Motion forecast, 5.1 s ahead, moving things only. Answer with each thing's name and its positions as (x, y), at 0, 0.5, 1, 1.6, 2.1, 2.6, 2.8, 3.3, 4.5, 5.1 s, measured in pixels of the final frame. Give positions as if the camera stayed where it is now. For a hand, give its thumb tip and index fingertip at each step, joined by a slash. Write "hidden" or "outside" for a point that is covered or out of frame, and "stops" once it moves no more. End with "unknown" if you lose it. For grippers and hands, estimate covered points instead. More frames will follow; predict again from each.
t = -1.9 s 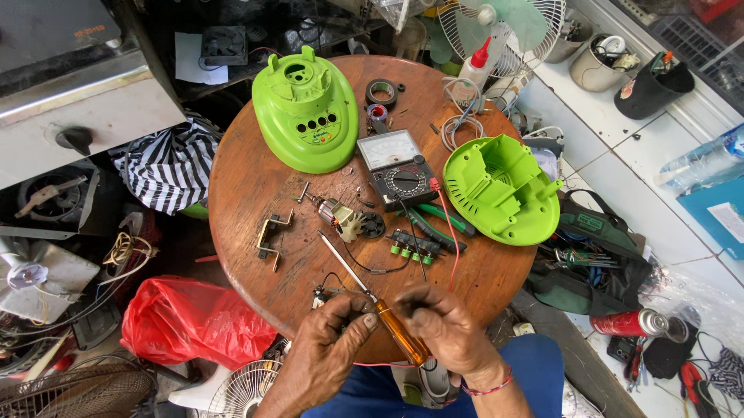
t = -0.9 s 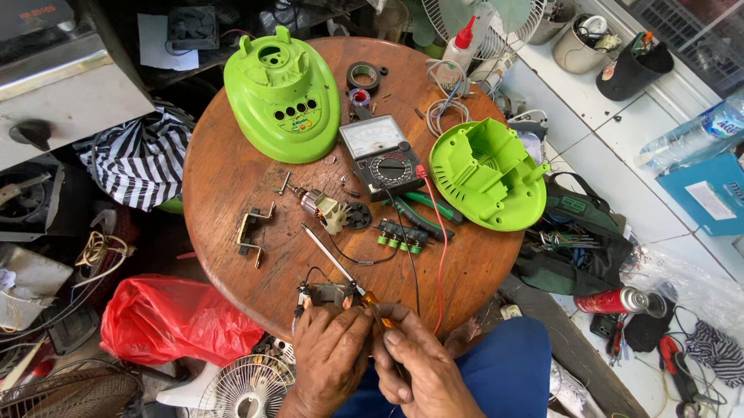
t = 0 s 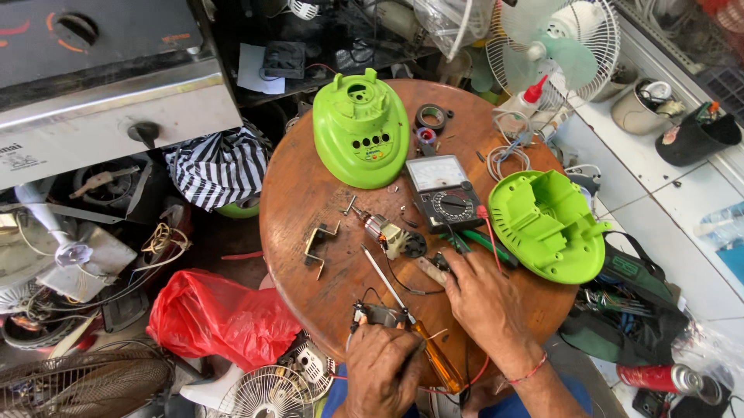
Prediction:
flat metal scraping blade: (432, 272) (431, 288) stops
small piece of sandpaper: hidden hidden hidden (431, 318) (427, 329) (427, 332) (425, 336) (428, 328) (471, 314) (426, 324)
right hand: (445, 274)/(443, 253) (341, 211)/(346, 200) (344, 189)/(348, 191) (444, 322)/(427, 308) (427, 338)/(424, 320) (429, 344)/(429, 326) (426, 346)/(421, 334) (432, 333)/(440, 310) (471, 320)/(477, 302) (428, 336)/(433, 307)

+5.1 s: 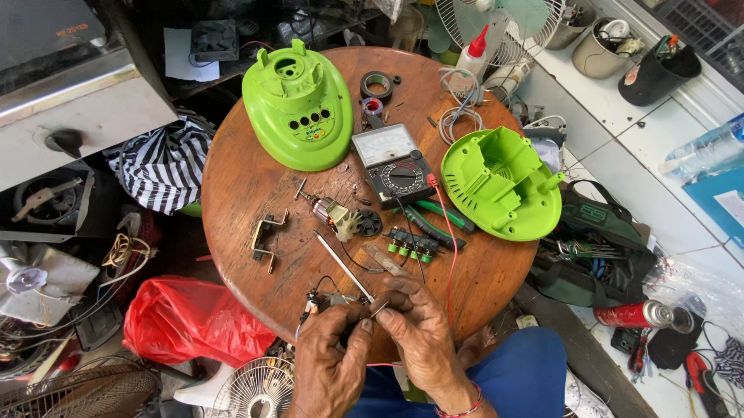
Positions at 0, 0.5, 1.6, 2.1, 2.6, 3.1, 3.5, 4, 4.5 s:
small piece of sandpaper: (380, 303) (380, 303) (393, 297) (375, 305) (375, 305) (379, 303) (439, 276) (375, 308) (375, 308)
right hand: (382, 315)/(387, 285) (382, 315)/(385, 281) (394, 304)/(398, 280) (376, 312)/(383, 288) (378, 311)/(383, 288) (377, 310)/(387, 294) (430, 291)/(437, 276) (379, 313)/(382, 295) (376, 317)/(379, 298)

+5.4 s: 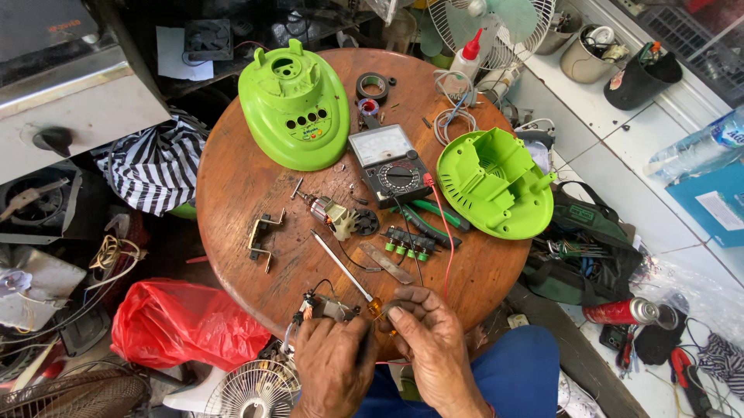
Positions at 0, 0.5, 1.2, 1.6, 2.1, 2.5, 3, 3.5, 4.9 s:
small piece of sandpaper: (395, 308) (391, 310) (383, 313) (396, 305) (389, 309) (386, 311) (446, 275) hidden hidden
left hand: (373, 321)/(365, 328) (371, 321)/(365, 324) (375, 327)/(369, 326) (365, 327)/(369, 321) (365, 324)/(365, 320) (365, 326)/(367, 322) (367, 325)/(366, 320) (355, 367)/(326, 337) outside/(396, 381)
right hand: (393, 311)/(397, 294) (392, 313)/(397, 297) (384, 319)/(391, 299) (398, 310)/(414, 297) (390, 313)/(402, 303) (385, 315)/(401, 306) (443, 283)/(454, 275) (491, 276)/(489, 269) (429, 366)/(421, 363)

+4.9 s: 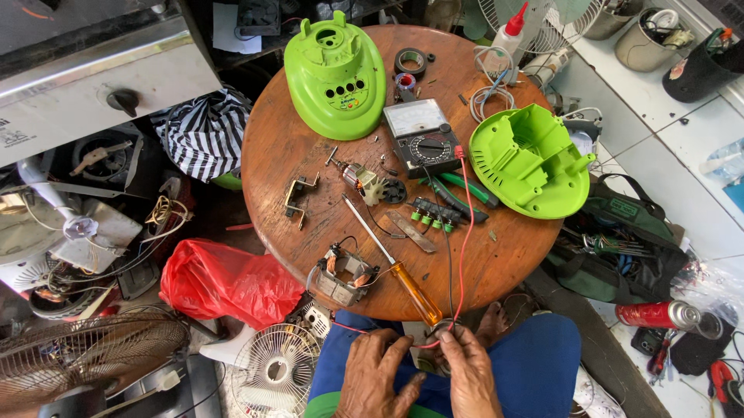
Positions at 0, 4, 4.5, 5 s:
black multimeter probe: hidden (426, 389) (429, 371) (417, 334)
right hand: (445, 334)/(437, 331) (411, 397)/(402, 387) (426, 384)/(411, 359) (417, 340)/(410, 317)

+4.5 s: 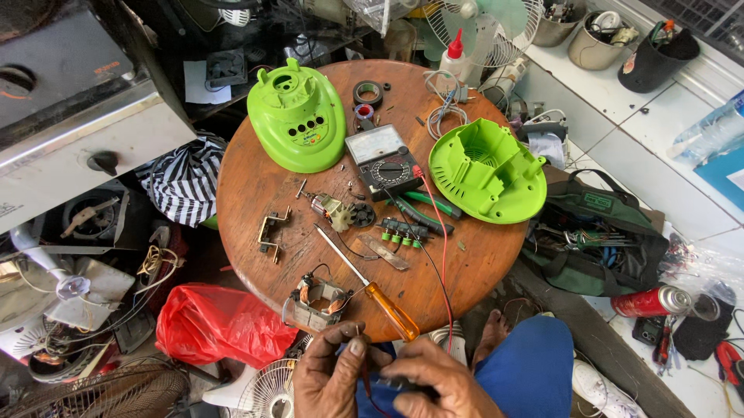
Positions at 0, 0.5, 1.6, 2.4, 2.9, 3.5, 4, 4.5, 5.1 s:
red multimeter probe: (364, 372) (369, 360) hidden hidden (275, 319) (268, 321) (262, 325) (265, 337) (265, 343)
black multimeter probe: (401, 384) (392, 350) (411, 318) (385, 312) (318, 310) (319, 314) (318, 316) (394, 302) hidden
left hand: (361, 341)/(361, 327) (368, 345)/(373, 334) (360, 311)/(356, 292) (332, 302)/(327, 292) (292, 314)/(301, 313) (279, 317)/(285, 312) (268, 322)/(277, 314) (276, 333)/(281, 324) (275, 339)/(282, 331)
right hand: (398, 398)/(385, 375) (392, 356)/(385, 334) (402, 320)/(388, 299) (359, 320)/(348, 309) (292, 315)/(288, 319) (302, 320)/(300, 327) (303, 321)/(300, 320) (384, 302)/(380, 292) (376, 306)/(362, 289)

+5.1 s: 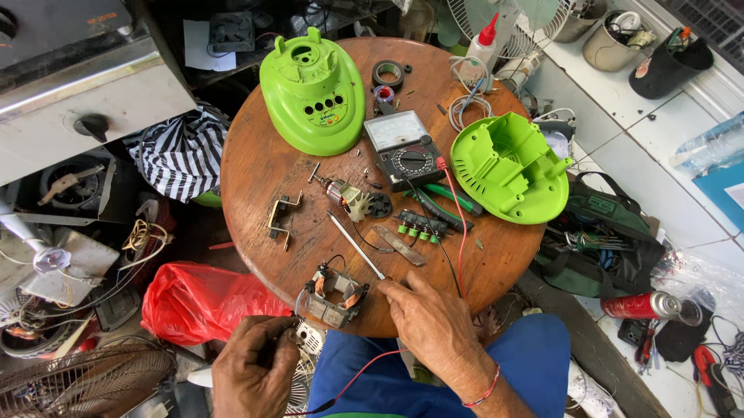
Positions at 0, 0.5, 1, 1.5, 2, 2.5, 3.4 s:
red multimeter probe: (279, 337) hidden hidden hidden (401, 378) (495, 194) (299, 135)
black multimeter probe: hidden hidden hidden (414, 352) (431, 400) (513, 212) hidden
left hand: (290, 333)/(296, 325) (294, 330)/(294, 319) (292, 331)/(296, 319) (320, 364)/(305, 325) (395, 384)/(388, 363) (337, 336)/(313, 302) (408, 381)/(402, 356)
right hand: (394, 303)/(379, 284) (395, 307)/(381, 278) (396, 306)/(379, 286) (392, 377)/(385, 338) (423, 411)/(414, 384) (504, 218)/(508, 205) (332, 153)/(329, 144)

